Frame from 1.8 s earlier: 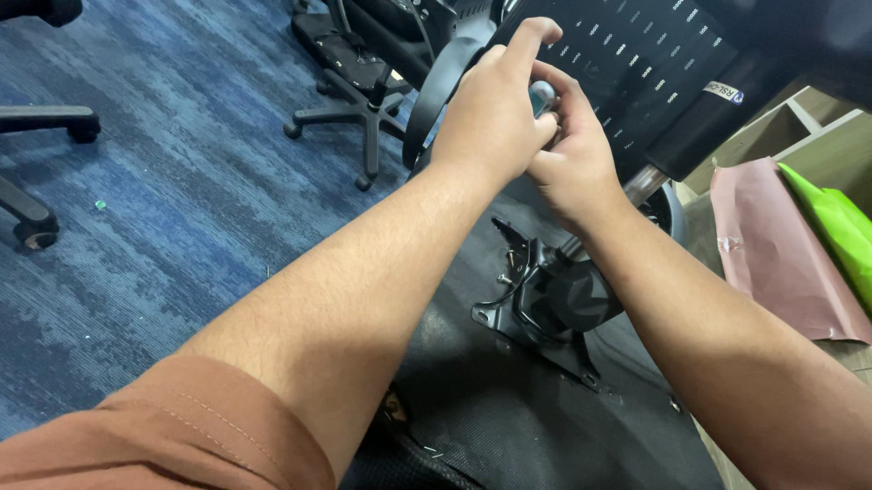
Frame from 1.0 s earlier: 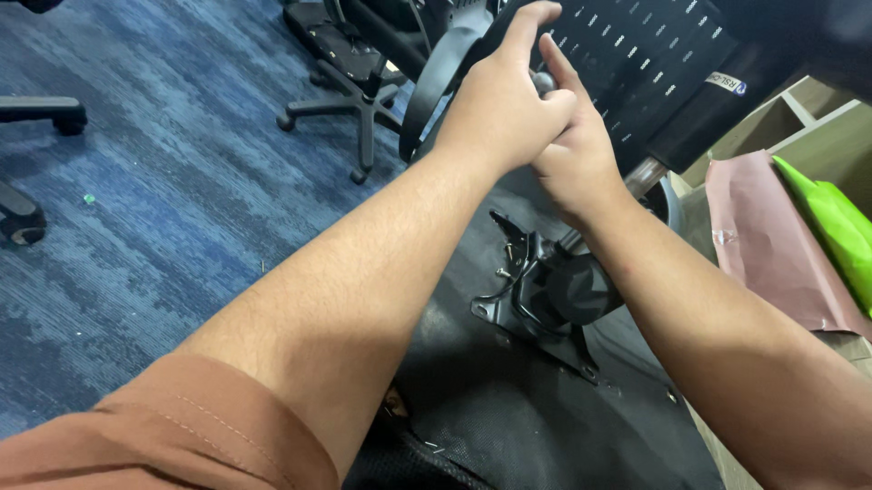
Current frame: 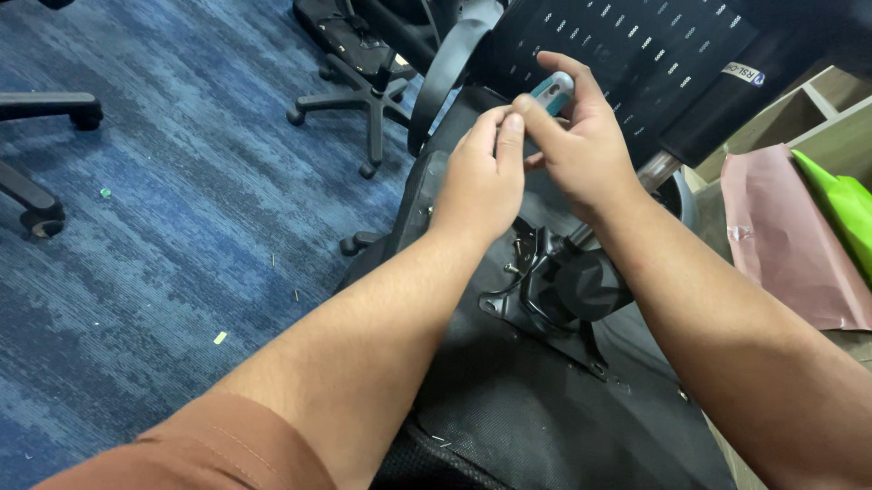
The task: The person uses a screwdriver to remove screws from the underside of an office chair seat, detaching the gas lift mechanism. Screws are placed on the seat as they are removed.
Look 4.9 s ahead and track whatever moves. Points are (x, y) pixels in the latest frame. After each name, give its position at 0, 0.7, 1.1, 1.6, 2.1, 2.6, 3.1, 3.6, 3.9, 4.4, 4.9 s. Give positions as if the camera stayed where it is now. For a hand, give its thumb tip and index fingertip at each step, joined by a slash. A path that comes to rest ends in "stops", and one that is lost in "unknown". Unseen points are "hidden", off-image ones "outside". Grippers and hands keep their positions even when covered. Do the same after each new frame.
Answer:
teal-handled screwdriver: (548, 98) (505, 129) stops
left hand: (517, 124)/(514, 111) (472, 177)/(480, 160) (473, 180)/(475, 167) (473, 182)/(477, 174) (471, 182)/(478, 176) (473, 182)/(475, 181) (473, 182)/(474, 181) (474, 187)/(471, 184) (477, 187)/(474, 185) (469, 189)/(472, 186) (470, 186)/(468, 179)
right hand: (521, 104)/(539, 61) (538, 100)/(538, 54) (540, 95)/(532, 66) (560, 98)/(541, 82) (548, 87)/(537, 62) (535, 88)/(526, 64) (535, 90)/(540, 73) (551, 82)/(544, 66) (539, 81)/(544, 69) (557, 70)/(541, 63) (556, 71)/(551, 64)

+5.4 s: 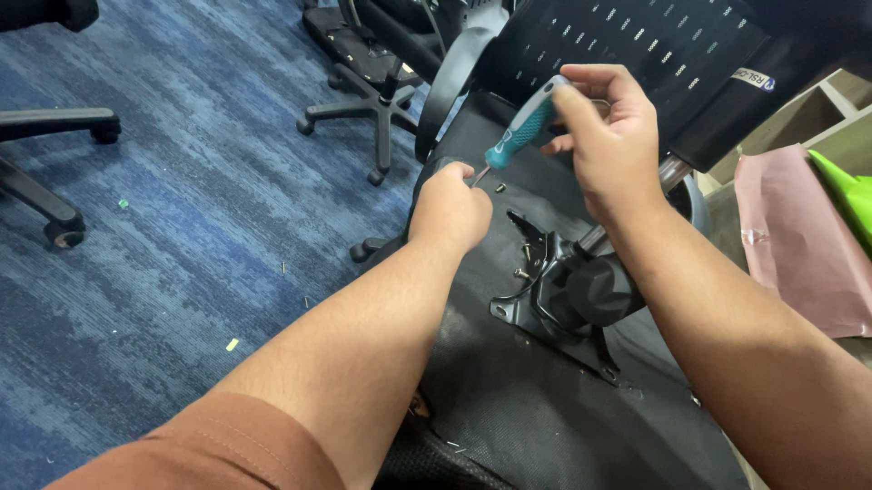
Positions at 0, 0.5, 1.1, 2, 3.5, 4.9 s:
left hand: (473, 192)/(468, 169) (471, 195)/(472, 172) (470, 199)/(473, 174) (469, 198)/(478, 178) (497, 174)/(491, 175) (436, 208)/(440, 208)
right hand: (559, 92)/(562, 73) (570, 94)/(567, 81) (548, 92)/(558, 76) (558, 91)/(569, 77) (566, 86)/(563, 78) (542, 91)/(544, 68)

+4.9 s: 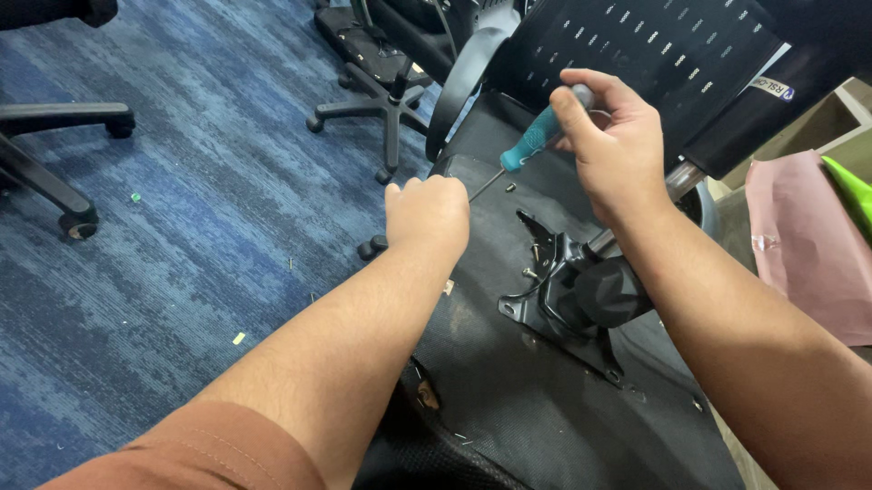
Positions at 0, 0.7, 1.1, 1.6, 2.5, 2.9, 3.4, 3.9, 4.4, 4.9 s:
teal-handled screwdriver: (527, 146) (528, 145) (528, 145) (530, 150) (531, 144) (531, 146) (527, 143) (532, 154) (537, 148) (583, 107)
right hand: (556, 97)/(558, 74) (559, 95)/(556, 77) (562, 93)/(558, 83) (560, 101)/(563, 86) (566, 115)/(568, 69) (573, 115)/(571, 77) (575, 93)/(566, 66) (556, 100)/(555, 94) (576, 103)/(576, 86) (657, 76)/(662, 63)

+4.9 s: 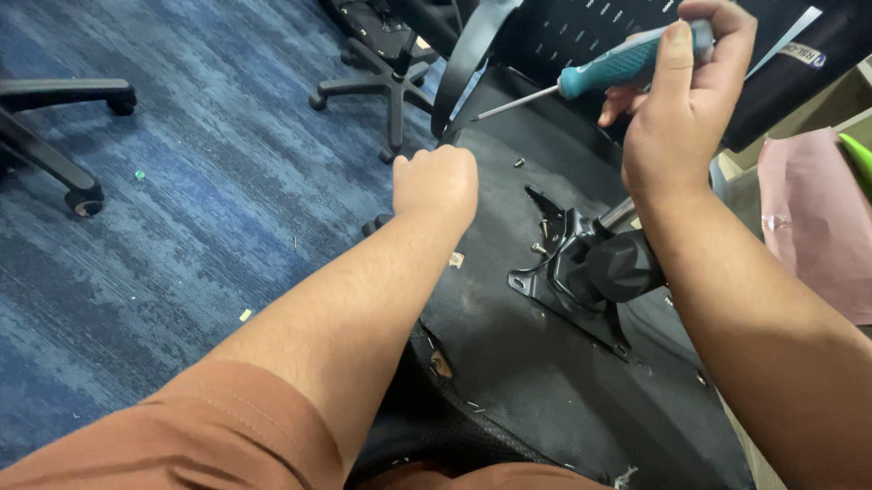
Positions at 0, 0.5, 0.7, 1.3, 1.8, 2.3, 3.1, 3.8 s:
teal-handled screwdriver: (599, 73) (601, 79) (610, 70) (749, 199) (700, 251) (699, 274) (688, 277) (685, 267)
left hand: (454, 185)/(460, 184) (456, 183)/(459, 181) (456, 187)/(459, 182) (478, 206)/(470, 193) (491, 222)/(483, 206) (504, 226)/(530, 200) (543, 202)/(549, 203) (511, 195)/(527, 180)
right hand: (682, 37)/(687, 22) (692, 36)/(692, 26) (705, 37)/(702, 24) (854, 154)/(813, 153) (695, 204)/(666, 207) (720, 219)/(693, 237) (709, 219)/(690, 237) (702, 215)/(688, 234)

